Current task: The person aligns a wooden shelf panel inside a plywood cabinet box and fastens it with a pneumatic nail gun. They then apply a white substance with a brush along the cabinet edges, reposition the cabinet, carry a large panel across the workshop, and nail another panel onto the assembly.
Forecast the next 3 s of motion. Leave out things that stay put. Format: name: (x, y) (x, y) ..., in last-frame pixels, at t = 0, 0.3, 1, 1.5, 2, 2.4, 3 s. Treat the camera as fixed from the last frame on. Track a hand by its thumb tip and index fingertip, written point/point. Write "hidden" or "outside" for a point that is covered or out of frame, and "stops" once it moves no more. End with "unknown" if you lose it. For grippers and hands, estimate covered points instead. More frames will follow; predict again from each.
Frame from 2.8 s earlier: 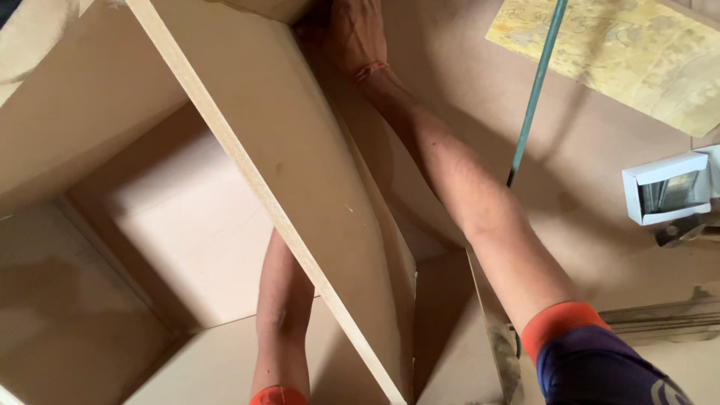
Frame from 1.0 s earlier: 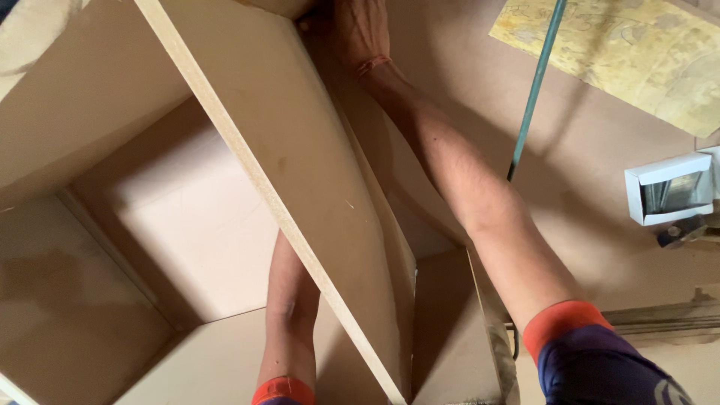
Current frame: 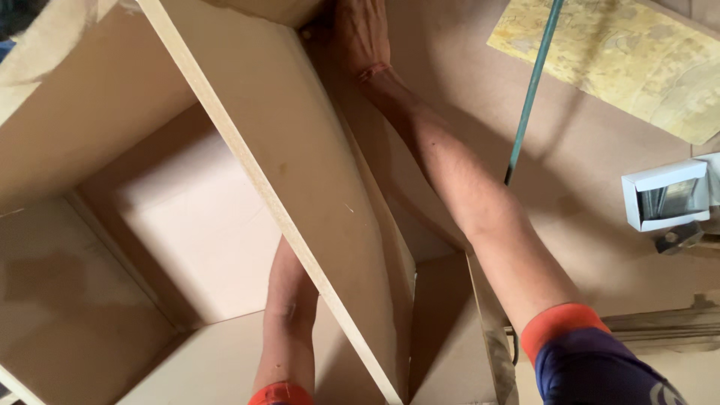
wooden shelf panel: (314, 198) (319, 199) (329, 198) (327, 198) (335, 208) (343, 200) (341, 199)

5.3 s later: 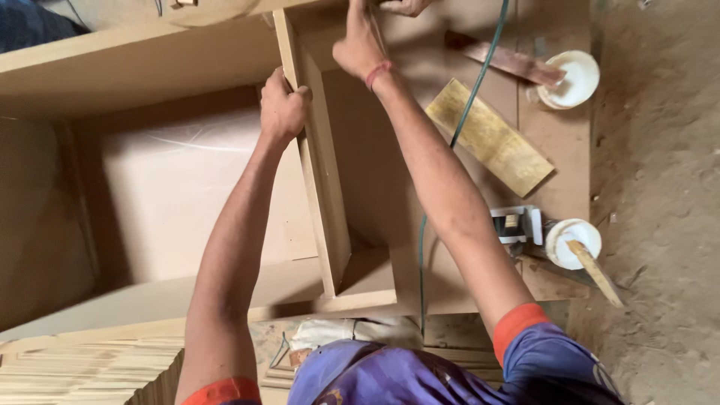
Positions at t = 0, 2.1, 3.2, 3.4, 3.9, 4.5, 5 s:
wooden shelf panel: (317, 163) (300, 195) stops
wooden-handled glue brush: (593, 270) (593, 270) (590, 267) (590, 275) (572, 288) (577, 316) (453, 338)
green air hose: (457, 134) (457, 134) (457, 134) (457, 134) (457, 134) (501, 256) (491, 301)
right hand: (339, 26)/outside (512, 375)/(520, 370) (606, 291)/(612, 284) (607, 305)/(614, 297) (579, 301)/(569, 296) (581, 341)/(575, 332) (448, 387)/(437, 368)

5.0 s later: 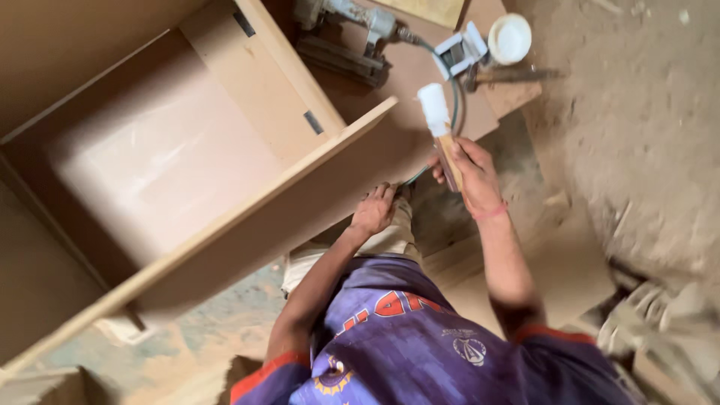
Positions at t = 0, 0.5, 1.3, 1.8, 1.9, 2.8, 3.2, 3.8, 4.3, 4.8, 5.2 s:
wooden-handled glue brush: (443, 135) (390, 152) (340, 153) (325, 192) (381, 165) (409, 139) (416, 102) (402, 121) (364, 158) (330, 194) (356, 159)
left hand: (394, 204)/(395, 182) (261, 276)/(258, 260) (255, 268)/(245, 255) (243, 263)/(237, 247) (242, 262)/(236, 246) (244, 252)/(241, 249) (243, 253)/(239, 247) (251, 253)/(246, 259) (257, 260)/(253, 258) (226, 285)/(224, 284) (211, 295)/(213, 293)
right hand: (456, 148)/(441, 146) (413, 175)/(402, 152) (352, 185)/(349, 159) (347, 225)/(333, 194) (390, 205)/(383, 171) (431, 166)/(421, 136) (441, 131)/(432, 109) (424, 147)/(420, 125) (393, 181)/(384, 165) (357, 211)/(349, 196) (365, 186)/(364, 176)

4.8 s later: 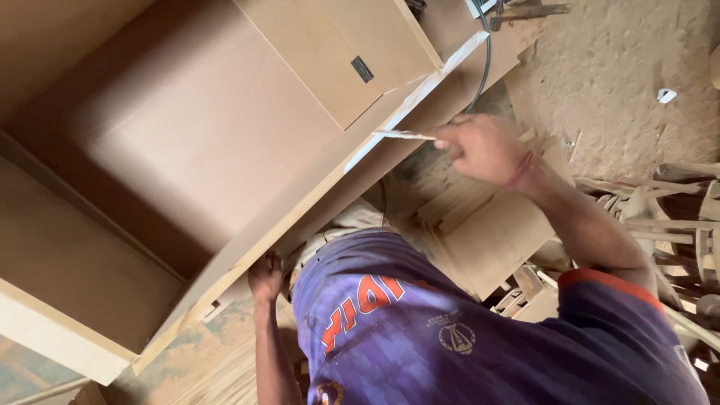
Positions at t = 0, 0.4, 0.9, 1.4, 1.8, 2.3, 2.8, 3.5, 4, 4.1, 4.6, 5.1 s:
wooden-handled glue brush: (415, 136) (434, 99) (409, 105) (392, 111) (338, 174) (309, 233) (254, 319) (282, 284) (259, 292) (252, 303) (231, 310) (210, 343)
left hand: (277, 253)/(272, 253) (264, 265)/(261, 264) (251, 276)/(249, 275) (244, 281)/(242, 280) (246, 285)/(241, 281) (224, 306)/(225, 298) (229, 298)/(232, 295) (234, 301)/(235, 298) (236, 301)/(234, 293) (233, 299)/(232, 290) (223, 303)/(220, 292) (226, 301)/(220, 294)
right hand: (454, 147)/(442, 134) (452, 123)/(447, 114) (426, 130)/(422, 120) (401, 138)/(404, 130) (375, 190)/(367, 179) (334, 239)/(322, 223) (291, 341)/(265, 304) (317, 290)/(295, 268) (282, 304)/(263, 280) (285, 311)/(266, 288) (262, 325)/(235, 305) (244, 368)/(219, 341)

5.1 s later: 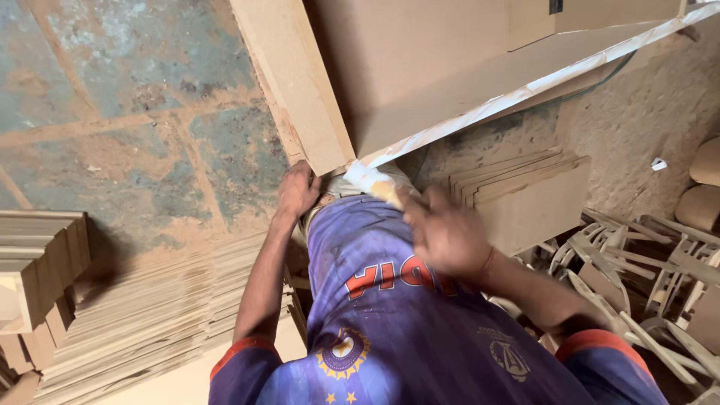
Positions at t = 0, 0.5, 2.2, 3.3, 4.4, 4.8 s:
wooden-handled glue brush: (385, 190) (396, 190) (626, 46) (561, 81) (657, 28) (617, 82)
left hand: (318, 176)/(312, 167) (316, 174)/(312, 166) (296, 194)/(281, 193) (289, 167)/(280, 163) (273, 150)/(254, 146) (292, 168)/(274, 176)
right hand: (413, 225)/(400, 191) (424, 211)/(411, 180) (641, 54)/(643, 48) (551, 114)/(549, 104) (635, 60)/(642, 47) (608, 118)/(627, 90)

